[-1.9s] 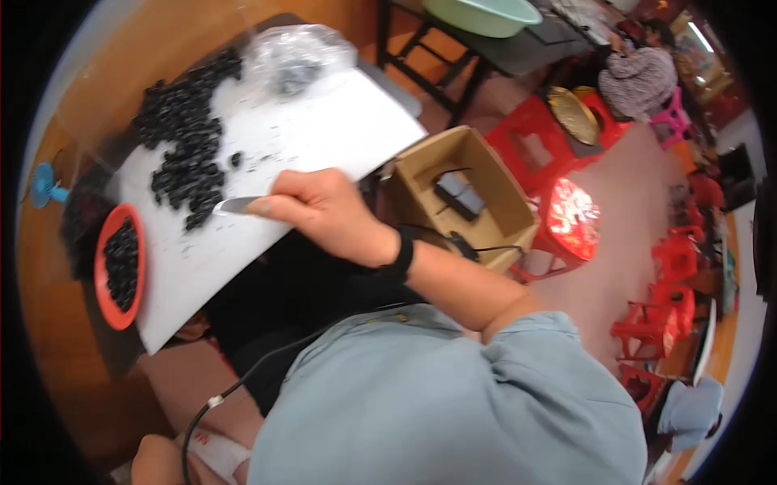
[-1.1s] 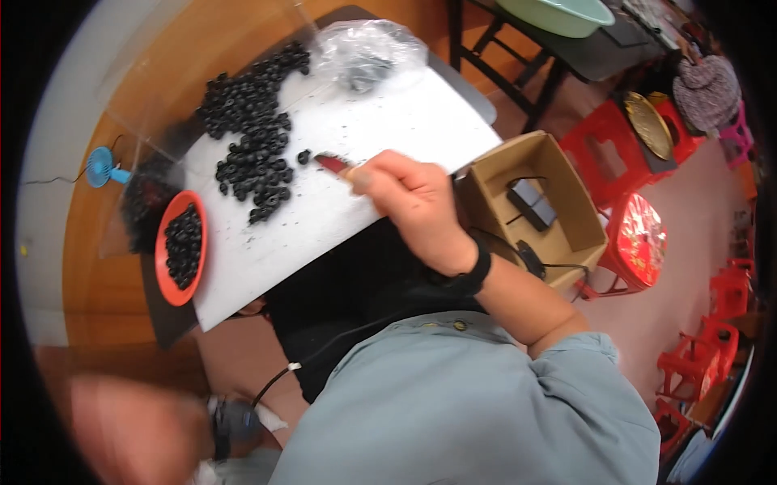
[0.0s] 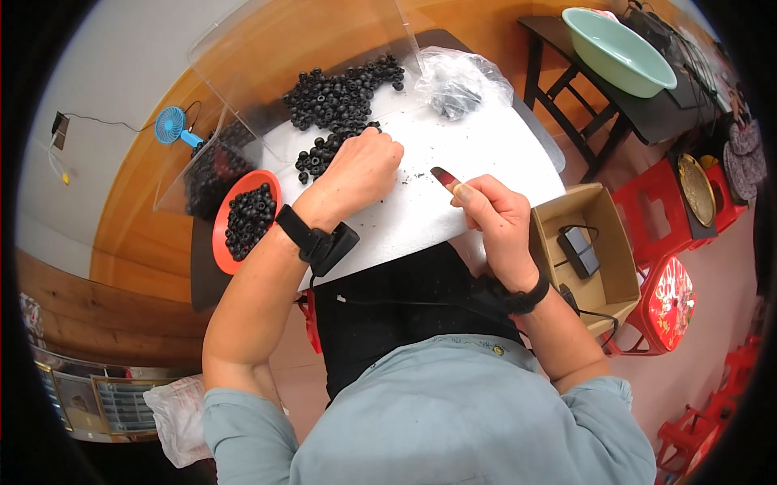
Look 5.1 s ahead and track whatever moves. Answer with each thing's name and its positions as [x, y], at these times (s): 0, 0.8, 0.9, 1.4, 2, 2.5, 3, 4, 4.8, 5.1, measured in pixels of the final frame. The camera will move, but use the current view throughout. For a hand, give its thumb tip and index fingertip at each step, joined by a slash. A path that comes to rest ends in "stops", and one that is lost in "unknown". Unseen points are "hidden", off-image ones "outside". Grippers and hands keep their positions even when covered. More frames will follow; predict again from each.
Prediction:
small knife: [455, 186] [437, 198] [431, 206] [401, 223] [413, 207] [404, 218] stops
small black plastic knob: hidden [328, 236] [328, 236] [333, 228] [345, 232] [357, 226] [360, 227] stops
left hand: [385, 169]/[384, 164] [331, 240]/[331, 233] [333, 239]/[331, 232] [336, 232]/[339, 218] [346, 230]/[360, 214] [354, 226]/[373, 203] [359, 226]/[376, 205] stops
right hand: [457, 188]/[454, 203] [441, 200]/[449, 209] [432, 207]/[447, 213] [407, 226]/[424, 223] [414, 214]/[431, 208] [404, 224]/[428, 229] stops

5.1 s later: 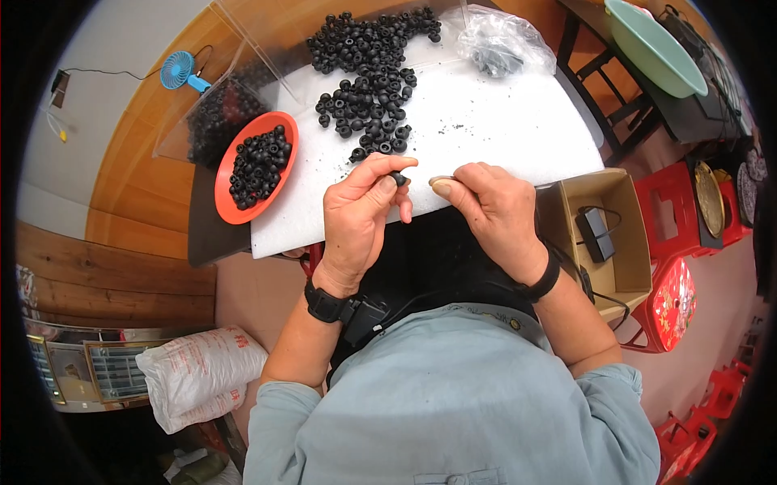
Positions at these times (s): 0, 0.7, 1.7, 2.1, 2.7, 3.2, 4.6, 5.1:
small knife: [437, 179] [438, 183] [453, 174] [440, 184] [449, 179] [454, 181] [481, 176] [440, 168]
small black plastic knob: [358, 155] [358, 155] [358, 155] [358, 155] [358, 155] [357, 154] [337, 171] [373, 173]
left hand: [394, 179]/[414, 160] [397, 177]/[415, 164] [249, 164]/[245, 140] outside [290, 356]/[353, 311] [357, 162]/[357, 146] [337, 175]/[334, 165] [367, 174]/[384, 153]
right hand: [439, 185]/[463, 192] [437, 188]/[461, 193] [455, 180]/[468, 190] [449, 185]/[460, 193] [452, 184]/[464, 193] [455, 185]/[465, 194] [502, 200]/[489, 172] [448, 179]/[454, 172]

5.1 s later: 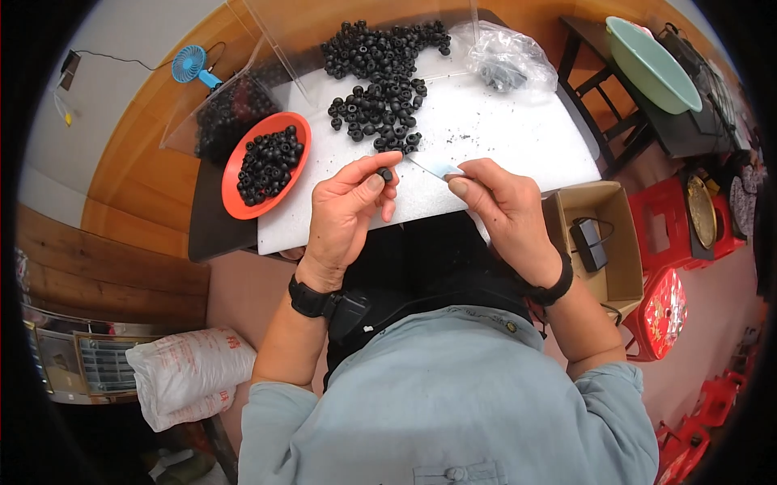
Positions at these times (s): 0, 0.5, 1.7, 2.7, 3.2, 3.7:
small black plastic knob: [385, 175] [401, 186] [400, 182] [406, 183] stops
left hand: [378, 175]/[395, 157] [406, 195]/[413, 171] [398, 191]/[409, 170] [399, 183]/[418, 162] [403, 186]/[422, 165] [404, 187]/[423, 171]
right hand: [456, 184]/[460, 178] [421, 178]/[437, 169] [454, 184]/[464, 189] [447, 185]/[472, 197] stops

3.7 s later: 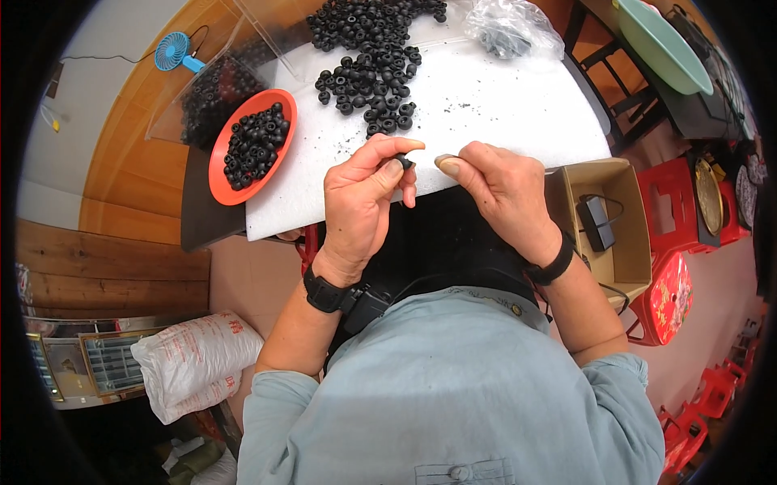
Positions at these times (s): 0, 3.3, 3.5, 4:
small knife: [442, 160] [446, 49] [447, 62] [448, 95]
pile of black plastic knobs: [370, 86] [386, 87] [394, 88] [393, 107]
left hand: [397, 162]/[418, 144] [373, 70]/[333, 62] [398, 72]/[361, 60] [402, 119]/[378, 82]
right hand: [446, 163]/[470, 174] [462, 63]/[461, 63] [435, 78]/[437, 80] [459, 111]/[457, 100]

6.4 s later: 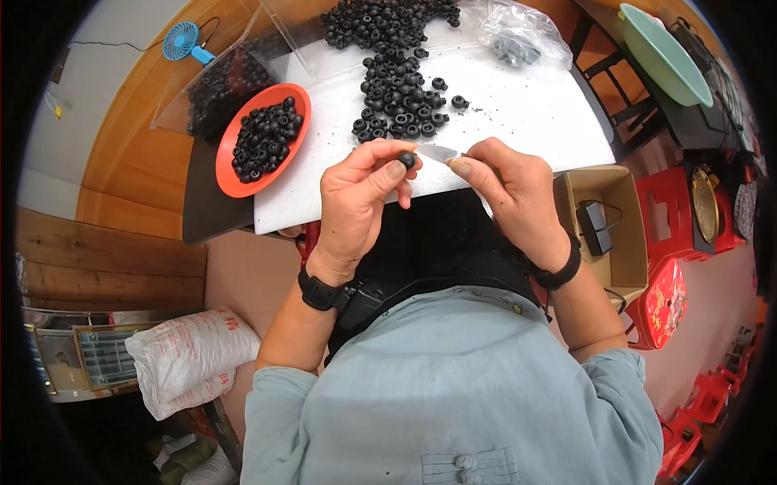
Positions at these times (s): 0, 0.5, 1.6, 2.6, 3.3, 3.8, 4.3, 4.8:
small knife: [453, 158] [447, 158] [445, 162] [476, 158] [469, 161] [469, 164] [456, 159] [454, 147]
small black plastic knob: [406, 159] [405, 158] [408, 162] [294, 133] hidden hidden hidden hidden
small black plastic knob: [365, 136] [365, 136] [365, 136] [365, 136] [356, 147] [364, 151] [372, 155] [414, 151]
left hand: [397, 161]/[413, 143] [398, 159]/[414, 139] [404, 157]/[420, 143] [305, 135]/[308, 115] [345, 147]/[344, 142] [349, 141]/[344, 135] [371, 162]/[376, 147] [403, 154]/[418, 131]
right hand: [458, 160]/[472, 168] [449, 161]/[470, 174] [444, 168]/[471, 179] [478, 161]/[489, 174] [473, 167]/[487, 179] [474, 168]/[487, 179] [459, 164]/[474, 175] [458, 153]/[478, 163]

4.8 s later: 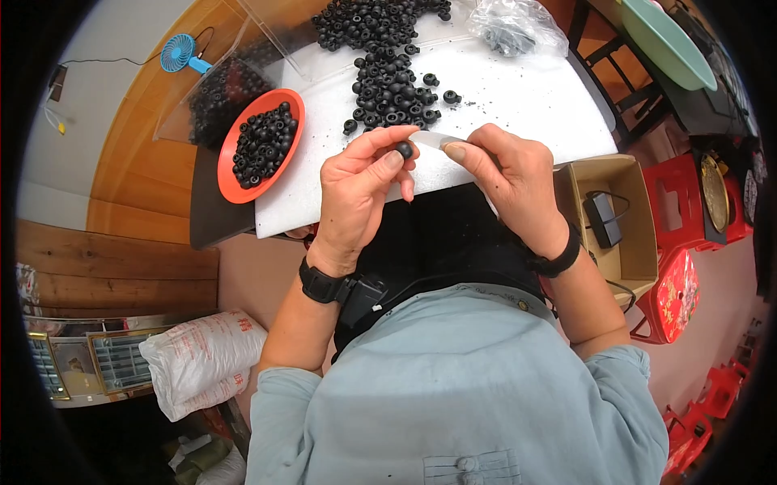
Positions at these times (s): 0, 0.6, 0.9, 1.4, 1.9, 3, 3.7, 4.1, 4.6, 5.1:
small knife: [447, 143] [445, 147] [444, 148] [449, 149] [448, 147] [462, 152] [477, 154] [473, 155] [461, 149] [454, 155]
small black plastic knob: [403, 150] [409, 152] [408, 152] [408, 147] [408, 149] [355, 144] hidden hidden hidden hidden
small black plastic knob: [350, 126] [350, 126] [350, 126] [350, 126] [350, 126] hidden [352, 122] [358, 147] [373, 153] [407, 155]
left hand: [395, 154]/[409, 129] [405, 155]/[422, 129] [403, 154]/[421, 129] [407, 148]/[423, 127] [403, 152]/[422, 128] [350, 150]/[361, 125] [348, 127]/[348, 119] [355, 151]/[357, 142] [366, 156]/[372, 146] [397, 156]/[412, 137]
right hand: [450, 149]/[473, 158] [448, 151]/[474, 163] [446, 153]/[471, 163] [449, 158]/[471, 166] [451, 151]/[474, 165] [463, 157]/[477, 172] [482, 156]/[494, 171] [475, 156]/[490, 171] [464, 154]/[484, 170] [456, 158]/[475, 173]

